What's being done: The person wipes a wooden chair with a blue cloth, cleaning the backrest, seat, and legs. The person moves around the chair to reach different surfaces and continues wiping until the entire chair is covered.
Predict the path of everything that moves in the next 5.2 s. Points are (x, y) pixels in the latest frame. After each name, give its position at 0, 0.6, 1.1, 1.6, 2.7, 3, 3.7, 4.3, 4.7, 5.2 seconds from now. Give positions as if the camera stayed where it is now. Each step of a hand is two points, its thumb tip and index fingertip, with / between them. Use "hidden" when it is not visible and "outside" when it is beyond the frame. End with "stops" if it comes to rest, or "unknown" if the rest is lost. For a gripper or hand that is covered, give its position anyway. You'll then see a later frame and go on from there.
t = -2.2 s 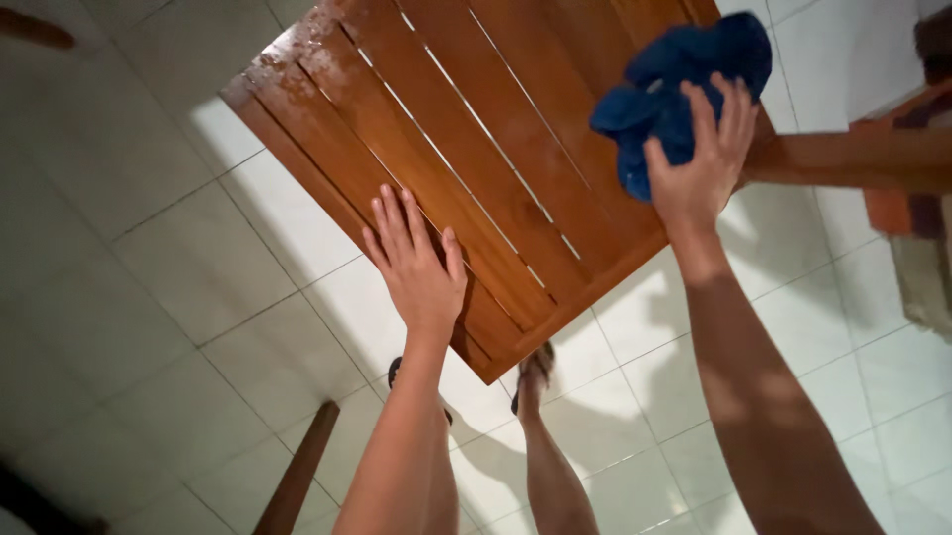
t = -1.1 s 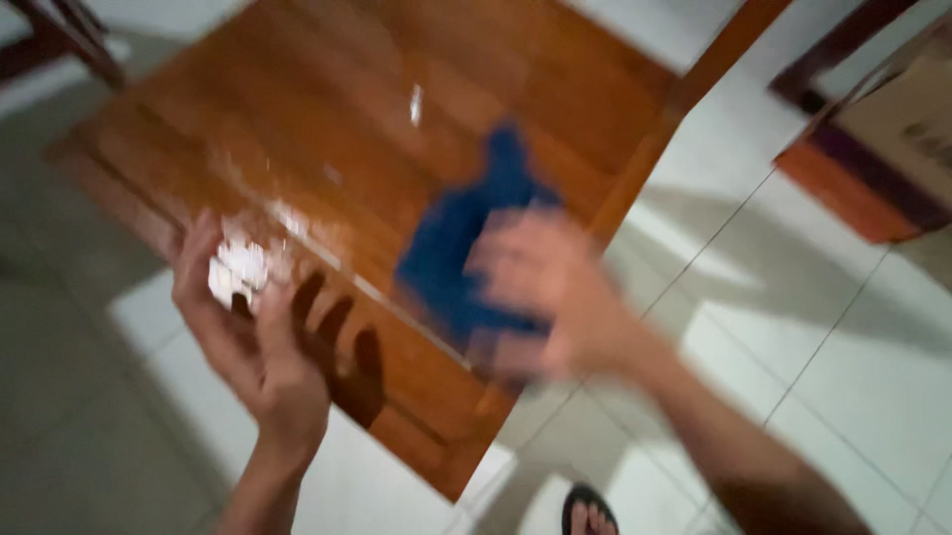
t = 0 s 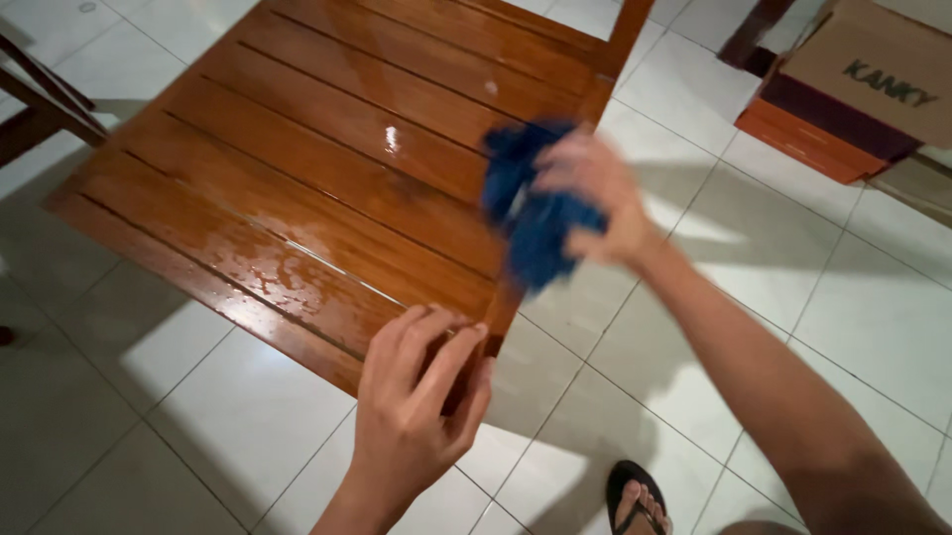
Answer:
blue cloth: (535, 201) (461, 288) (466, 238) (558, 89) (499, 209) (410, 339) (441, 409) (551, 240) (454, 410) (532, 254)
left hand: (484, 363)/(473, 329) (495, 319)/(479, 240) (482, 319)/(453, 225) (485, 321)/(465, 236) (414, 385)/(386, 323) (353, 347)/(358, 273) (419, 437)/(412, 410) (443, 497)/(468, 503) unknown
right hand: (551, 237)/(543, 184) (483, 352)/(483, 301) (466, 357)/(471, 293) (548, 136)/(575, 78) (482, 241)/(530, 177) (365, 410)/(357, 357) (453, 420)/(431, 356) (552, 268)/(541, 231) (463, 417)/(430, 396) (522, 262)/(512, 238)

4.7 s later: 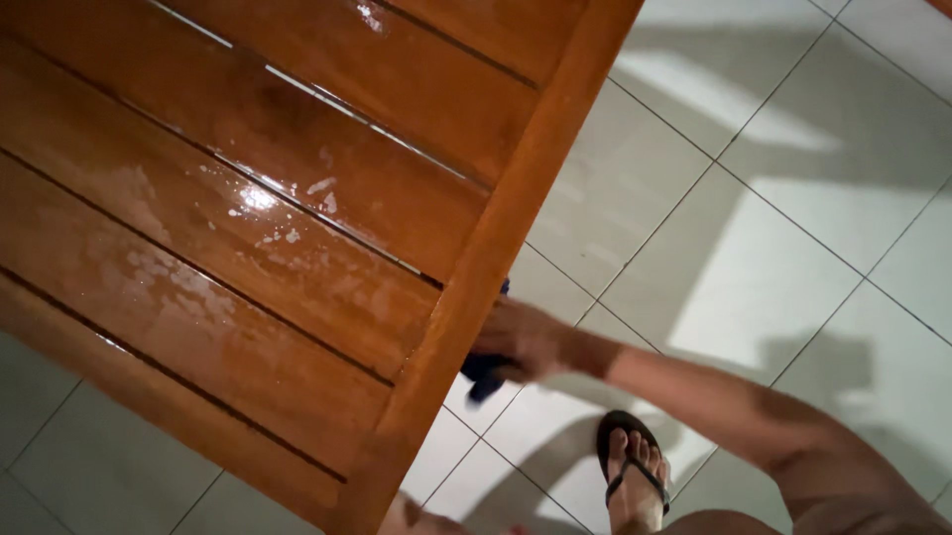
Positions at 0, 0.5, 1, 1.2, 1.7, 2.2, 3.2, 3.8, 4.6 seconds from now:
blue cloth: (485, 364) (581, 169) (552, 195) (574, 151) (663, 125) (655, 59) (646, 27) (623, 82) (443, 424)
right hand: (496, 369)/(458, 351) (567, 179)/(554, 147) (558, 205)/(531, 166) (569, 158)/(545, 122) (709, 103)/(702, 79) (666, 1)/(676, 5) outside (606, 88)/(617, 66) (425, 470)/(417, 346)

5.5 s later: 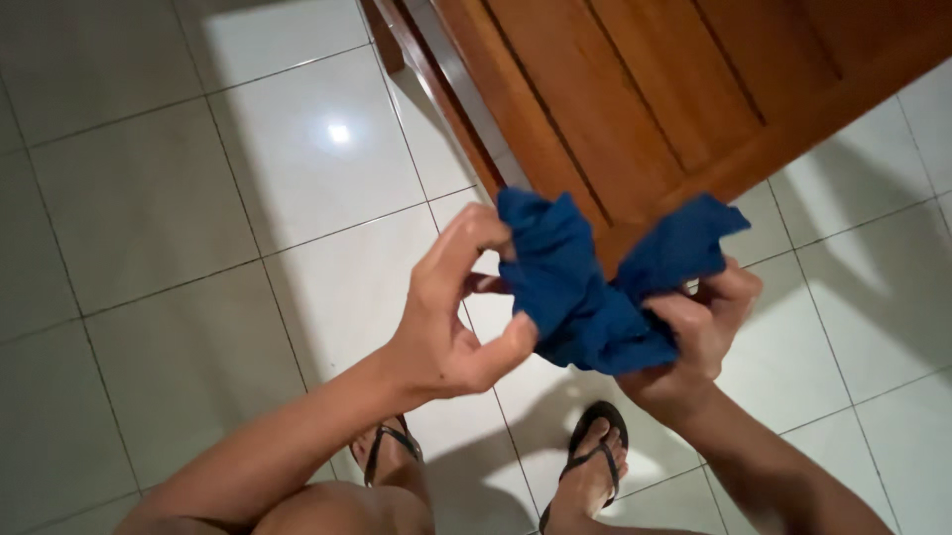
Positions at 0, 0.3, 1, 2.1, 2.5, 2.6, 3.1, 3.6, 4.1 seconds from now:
blue cloth: (602, 290) (561, 298) (511, 302) (517, 307) (508, 293) (511, 293) (567, 319) (538, 306) (563, 298)
left hand: (533, 315)/(518, 247) (546, 328)/(527, 268) (503, 313)/(500, 283) (510, 310)/(503, 286) (498, 298)/(495, 274) (502, 295)/(503, 281) (535, 341)/(538, 319) (478, 302)/(485, 283) (524, 293)/(545, 254)
right hand: (596, 303)/(643, 295) (569, 312)/(585, 281) (544, 326)/(547, 318) (541, 302)/(539, 277) (527, 289)/(522, 267) (537, 288)/(531, 269) (611, 307)/(611, 275) (625, 292)/(616, 259) (586, 379)/(598, 303)

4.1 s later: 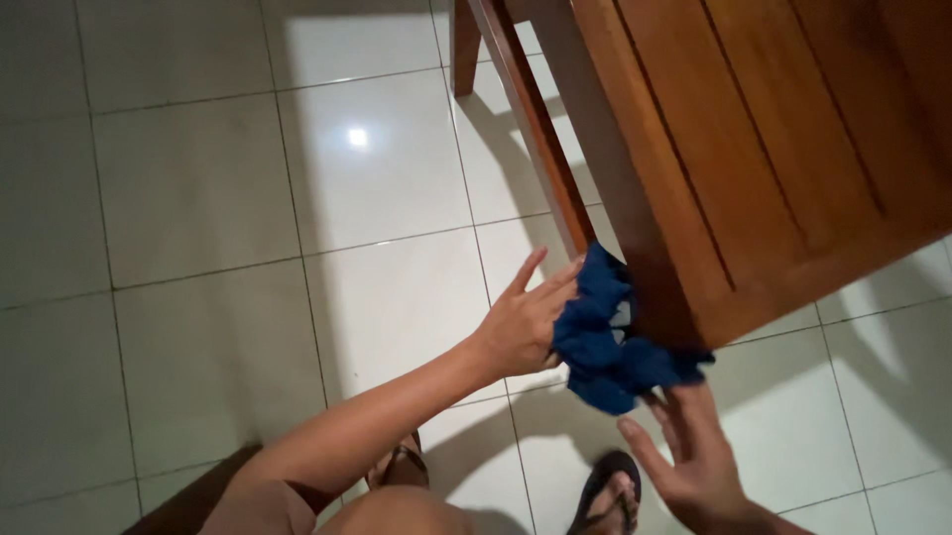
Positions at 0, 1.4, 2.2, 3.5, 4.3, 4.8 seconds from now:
blue cloth: (613, 339) (487, 54) (550, 254) (601, 226) (618, 249) (555, 54)
left hand: (572, 324)/(603, 291) (495, 11)/outside (552, 275)/(578, 244) (611, 278)/(629, 209) (642, 333)/(662, 223) outside
right hand: (623, 424)/(649, 352) (427, 188)/(452, 142) (477, 367)/(466, 343) (598, 470)/(594, 464) (863, 234)/(849, 191) (847, 214)/(829, 201)

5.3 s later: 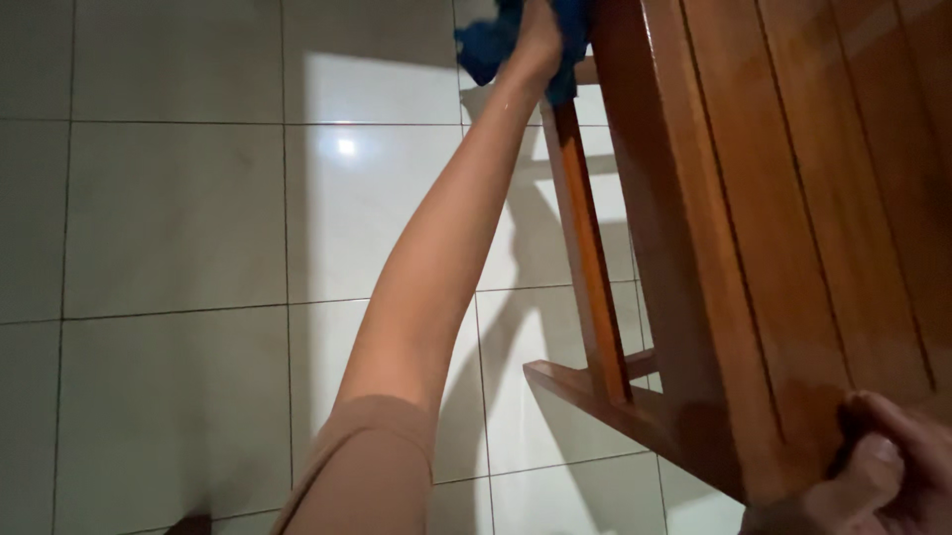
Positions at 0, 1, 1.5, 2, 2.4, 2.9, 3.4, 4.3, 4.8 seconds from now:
blue cloth: (601, 240) outside outside hidden outside outside outside outside outside
right hand: (905, 415)/(882, 390) outside outside unknown

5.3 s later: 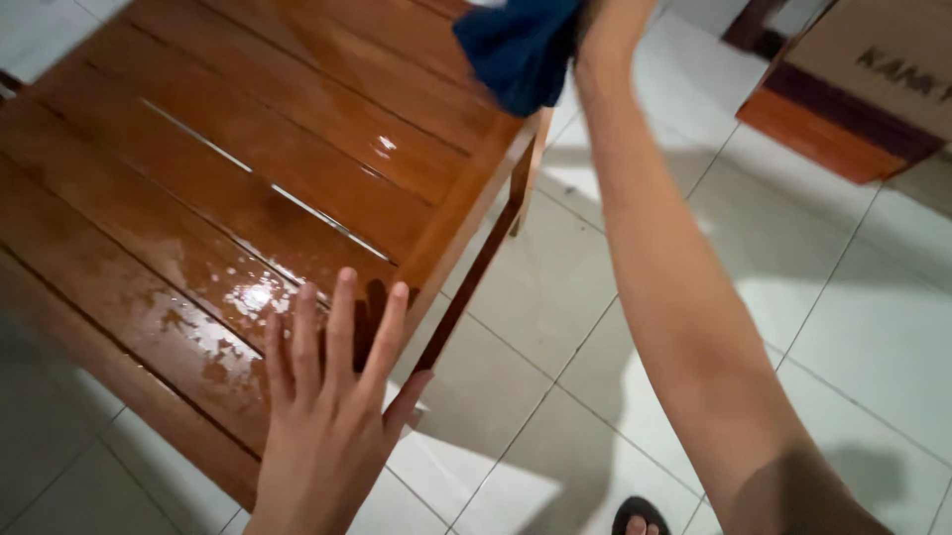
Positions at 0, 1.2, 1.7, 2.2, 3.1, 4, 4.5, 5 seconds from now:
blue cloth: hidden (498, 326) (500, 268) (436, 391) (420, 438) (497, 357) (490, 431) (507, 426)
left hand: (428, 378)/(394, 292) (418, 342)/(412, 259) (390, 363)/(381, 302) (391, 358)/(381, 309) (315, 459)/(291, 420) (460, 455)/(475, 420) (464, 445)/(457, 427) (491, 431)/(483, 407)

